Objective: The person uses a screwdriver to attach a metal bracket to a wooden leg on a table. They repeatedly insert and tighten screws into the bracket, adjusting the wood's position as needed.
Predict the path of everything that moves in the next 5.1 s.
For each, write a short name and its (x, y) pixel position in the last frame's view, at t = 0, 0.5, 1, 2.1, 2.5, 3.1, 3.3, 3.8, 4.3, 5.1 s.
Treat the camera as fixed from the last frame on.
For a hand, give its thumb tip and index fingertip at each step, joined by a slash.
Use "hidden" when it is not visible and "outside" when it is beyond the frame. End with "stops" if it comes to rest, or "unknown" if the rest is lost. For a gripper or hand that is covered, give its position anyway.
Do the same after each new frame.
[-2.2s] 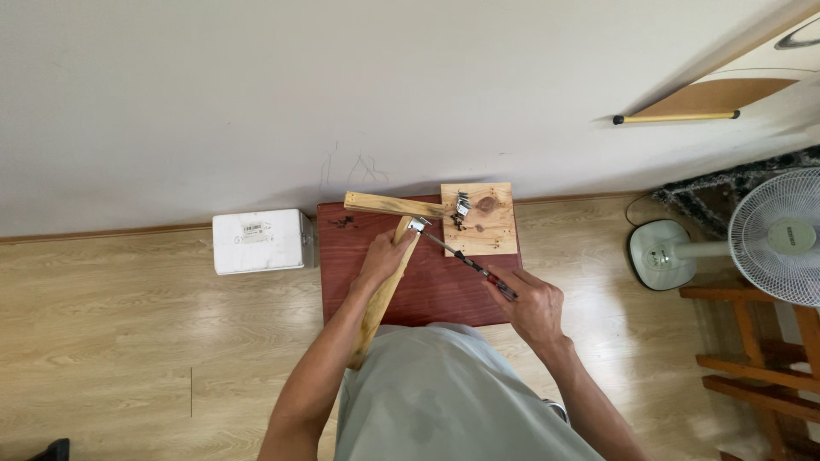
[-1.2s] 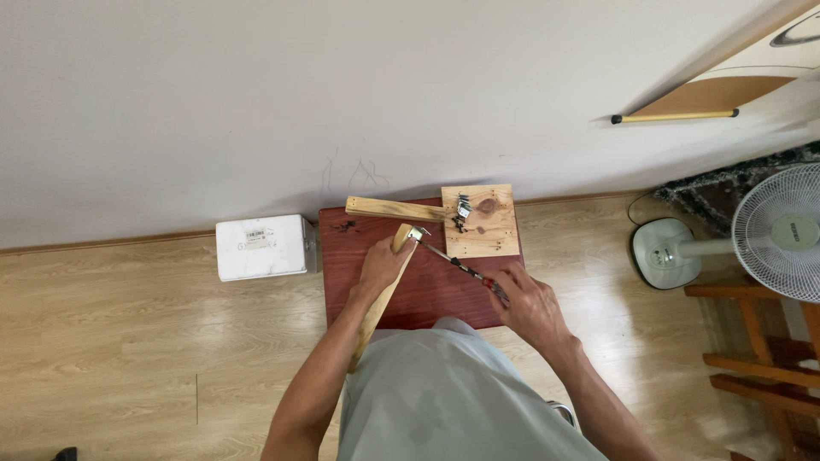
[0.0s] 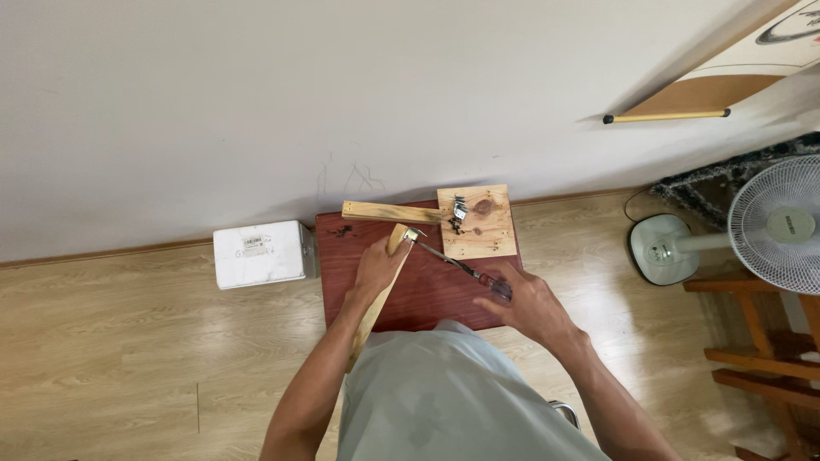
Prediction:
wooden leg: (379, 301) (380, 300) (381, 301) (382, 302) (384, 302) (384, 305) (384, 302) (395, 306) (397, 305) (375, 300)
long screwdriver with red and black handle: (465, 269) (466, 269) (465, 270) (466, 271) (466, 271) (465, 273) (471, 272) (448, 225) (440, 229) (457, 258)
metal corner bracket: (411, 234) (414, 239) (413, 241) (418, 240) (421, 243) (421, 243) (416, 238) (439, 247) (438, 248) (403, 230)
left hand: (409, 241)/(402, 250) (410, 245)/(398, 253) (412, 248)/(399, 261) (415, 245)/(409, 253) (416, 249)/(403, 255) (415, 246)/(407, 251) (411, 241)/(405, 253) (434, 249)/(432, 263) (437, 250)/(435, 261) (399, 235)/(398, 254)
right hand: (486, 293)/(492, 275) (488, 284)/(492, 276) (486, 291)/(492, 274) (494, 294)/(493, 277) (488, 286)/(492, 277) (487, 292)/(489, 277) (496, 294)/(499, 281) (451, 255)/(456, 245) (451, 251)/(456, 248) (479, 284)/(479, 263)

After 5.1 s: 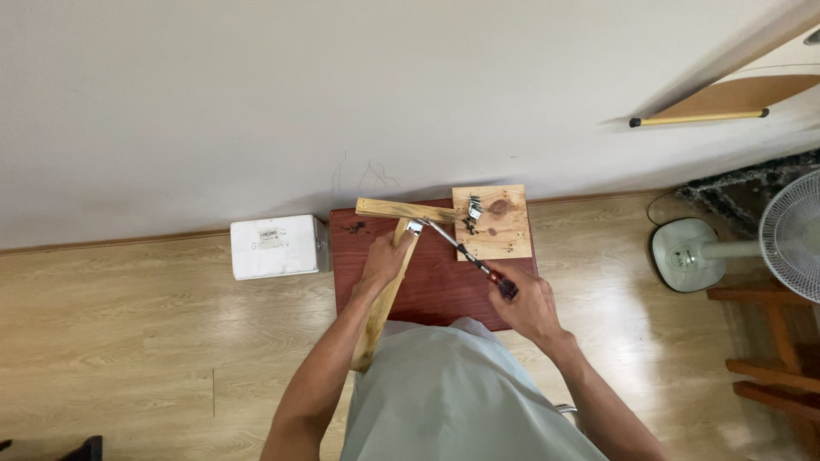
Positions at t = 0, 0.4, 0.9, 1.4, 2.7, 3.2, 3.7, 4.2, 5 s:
wooden leg: (386, 296) (382, 294) (384, 292) (392, 262) (391, 262) (378, 292) (377, 293) (388, 259) (374, 289)
left hand: (411, 232)/(410, 250) (408, 230)/(401, 246) (415, 236)/(404, 243) (416, 240)/(398, 246) (415, 240)/(397, 242) (411, 237)/(394, 244) (409, 237)/(393, 243) (410, 234)/(392, 241) (408, 230)/(393, 236)
right hand: (491, 283)/(491, 263) (489, 288)/(492, 272) (494, 287)/(490, 270) (490, 283)/(488, 275) (491, 286)/(485, 273) (483, 281)/(481, 274) (482, 275)/(478, 290) (478, 285)/(479, 267) (483, 279)/(477, 267)

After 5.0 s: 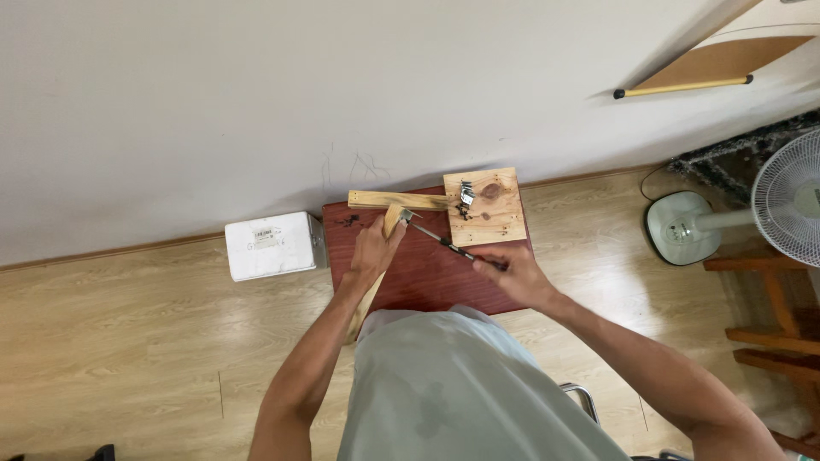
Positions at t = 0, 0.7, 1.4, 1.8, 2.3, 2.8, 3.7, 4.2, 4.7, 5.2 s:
wooden leg: (374, 284) (383, 284) (382, 287) (389, 288) (390, 290) (391, 287) (371, 288) (374, 292) stops
long screwdriver with red and black handle: (456, 248) (463, 253) (458, 223) (445, 180) (435, 180) (430, 183) (444, 246) (442, 251) (447, 252) (454, 260)
metal corner bracket: (406, 215) (414, 231) (415, 220) (421, 221) (420, 222) (423, 221) (387, 215) (393, 218) (398, 220) (407, 229)
left hand: (404, 223)/(391, 230) (405, 223)/(398, 233) (415, 228)/(406, 243) (426, 235)/(417, 241) (421, 229)/(419, 237) (421, 224)/(423, 227) (383, 220)/(384, 232) (390, 221)/(389, 236) (395, 226)/(388, 235) (404, 237)/(387, 244)
right hand: (482, 267)/(476, 256) (482, 275)/(478, 254) (461, 258)/(476, 247) (432, 220)/(447, 211) (429, 222)/(441, 214) (430, 223)/(441, 210) (464, 269)/(466, 252) (461, 271)/(459, 254) (467, 270)/(468, 255) (471, 273)/(470, 265)

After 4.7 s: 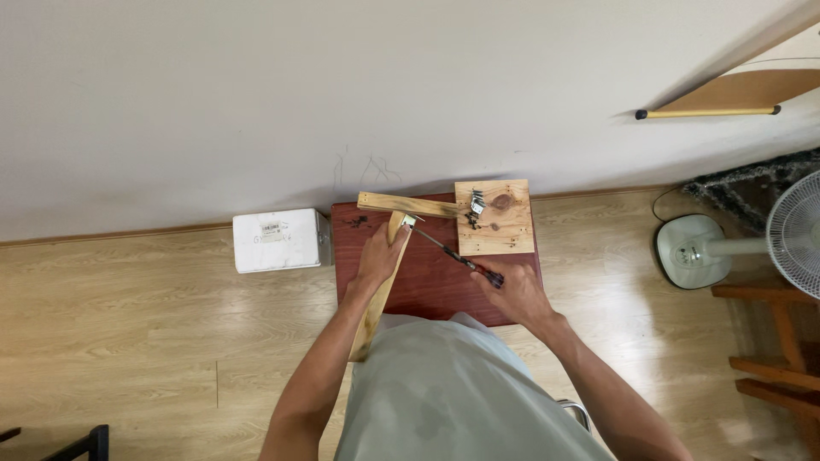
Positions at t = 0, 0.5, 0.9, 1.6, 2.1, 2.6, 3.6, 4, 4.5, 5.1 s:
wooden leg: (382, 291) (379, 295) (384, 301) (382, 305) (380, 304) (378, 306) (379, 305) (381, 306) (383, 301) (399, 302)
long screwdriver with red and black handle: (457, 257) (463, 266) (466, 270) (467, 267) (464, 272) (460, 268) (460, 270) (466, 270) (467, 265) (465, 208)
metal corner bracket: (410, 220) (418, 230) (416, 240) (417, 238) (416, 238) (413, 242) (414, 241) (418, 244) (418, 239) (442, 232)
left hand: (406, 227)/(398, 235) (414, 238)/(397, 244) (413, 246)/(401, 252) (414, 247)/(400, 252) (412, 247)/(398, 256) (411, 250)/(396, 256) (411, 249)/(398, 259) (413, 253)/(402, 257) (415, 248)/(406, 251) (441, 235)/(445, 240)
right hand: (477, 277)/(478, 262) (481, 281)/(480, 272) (487, 292)/(477, 272) (491, 273)/(483, 277) (487, 299)/(481, 278) (485, 291)/(476, 270) (480, 294)/(474, 274) (483, 279)/(476, 275) (480, 283)/(482, 268) (457, 244)/(461, 229)

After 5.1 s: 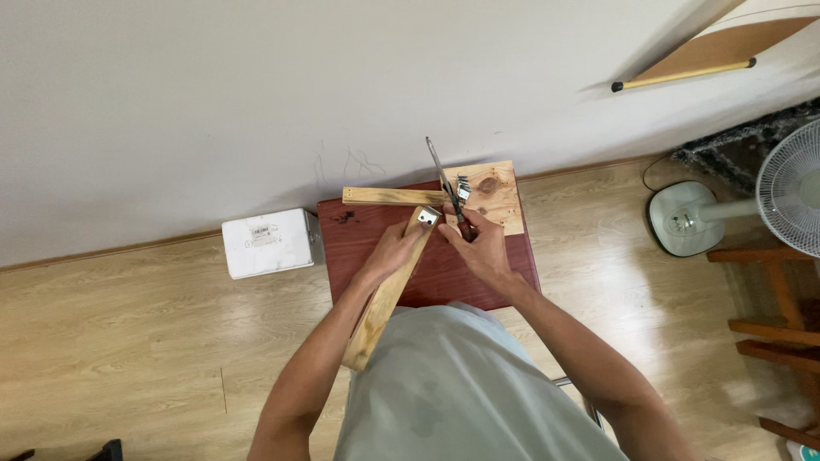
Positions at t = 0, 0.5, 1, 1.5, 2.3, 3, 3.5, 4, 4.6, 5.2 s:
wooden leg: (389, 289) (398, 291) (402, 292) (387, 287) (419, 284) (416, 294) (418, 291) (414, 294) (422, 286) (425, 277)
long screwdriver with red and black handle: (448, 190) (448, 192) (444, 210) (493, 199) (471, 202) (467, 198) (462, 195) (461, 212) (476, 201) (489, 200)
metal corner bracket: (428, 216) (444, 223) (449, 229) (421, 218) (423, 219) (418, 229) (418, 225) (423, 221) (452, 210) (462, 201)
left hand: (426, 220)/(432, 224) (442, 230)/(445, 243) (446, 235)/(450, 245) (417, 225)/(412, 237) (424, 220)/(426, 240) (418, 229)/(423, 251) (420, 227)/(422, 243) (423, 225)/(419, 239) (442, 217)/(435, 227) (450, 224)/(454, 210)
right hand: (442, 227)/(446, 211) (448, 221)/(448, 209) (454, 225)/(456, 214) (491, 221)/(487, 227) (474, 212)/(479, 210) (473, 210)/(479, 208) (467, 206)/(472, 206) (457, 230)/(456, 226) (455, 217)/(455, 213) (463, 210)/(459, 209)

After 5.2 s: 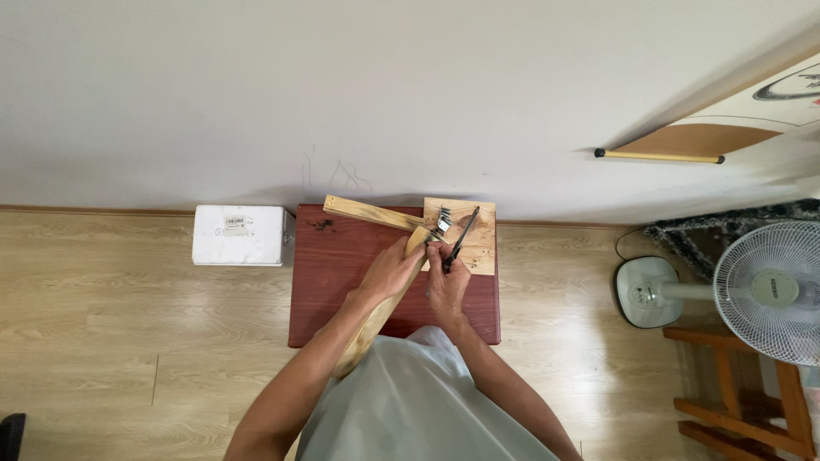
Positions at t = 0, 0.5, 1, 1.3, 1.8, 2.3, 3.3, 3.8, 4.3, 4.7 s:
wooden leg: (383, 307) (383, 300) (375, 297) (357, 289) (351, 286) stops
long screwdriver with red and black handle: (459, 243) (461, 243) (457, 243) (451, 271) (431, 267) stops
metal corner bracket: (433, 238) (435, 235) (426, 233) (396, 224) (389, 220) (390, 225) (390, 228) stops
small black screw: (429, 243) (432, 239) (427, 239) (396, 228) (391, 224) (392, 231) stops
left hand: (418, 259)/(424, 246) (424, 245)/(415, 246) (419, 242)/(403, 235) (393, 228)/(377, 229) (383, 227)/(372, 227) (385, 231)/(375, 237) (387, 238)/(372, 238) stops
right hand: (432, 248)/(428, 246) (436, 244)/(434, 240) (433, 245)/(432, 247) (442, 284)/(444, 274) (441, 290)/(449, 276) (443, 291)/(448, 276) (453, 288)/(456, 274) (455, 288)/(461, 280) stops

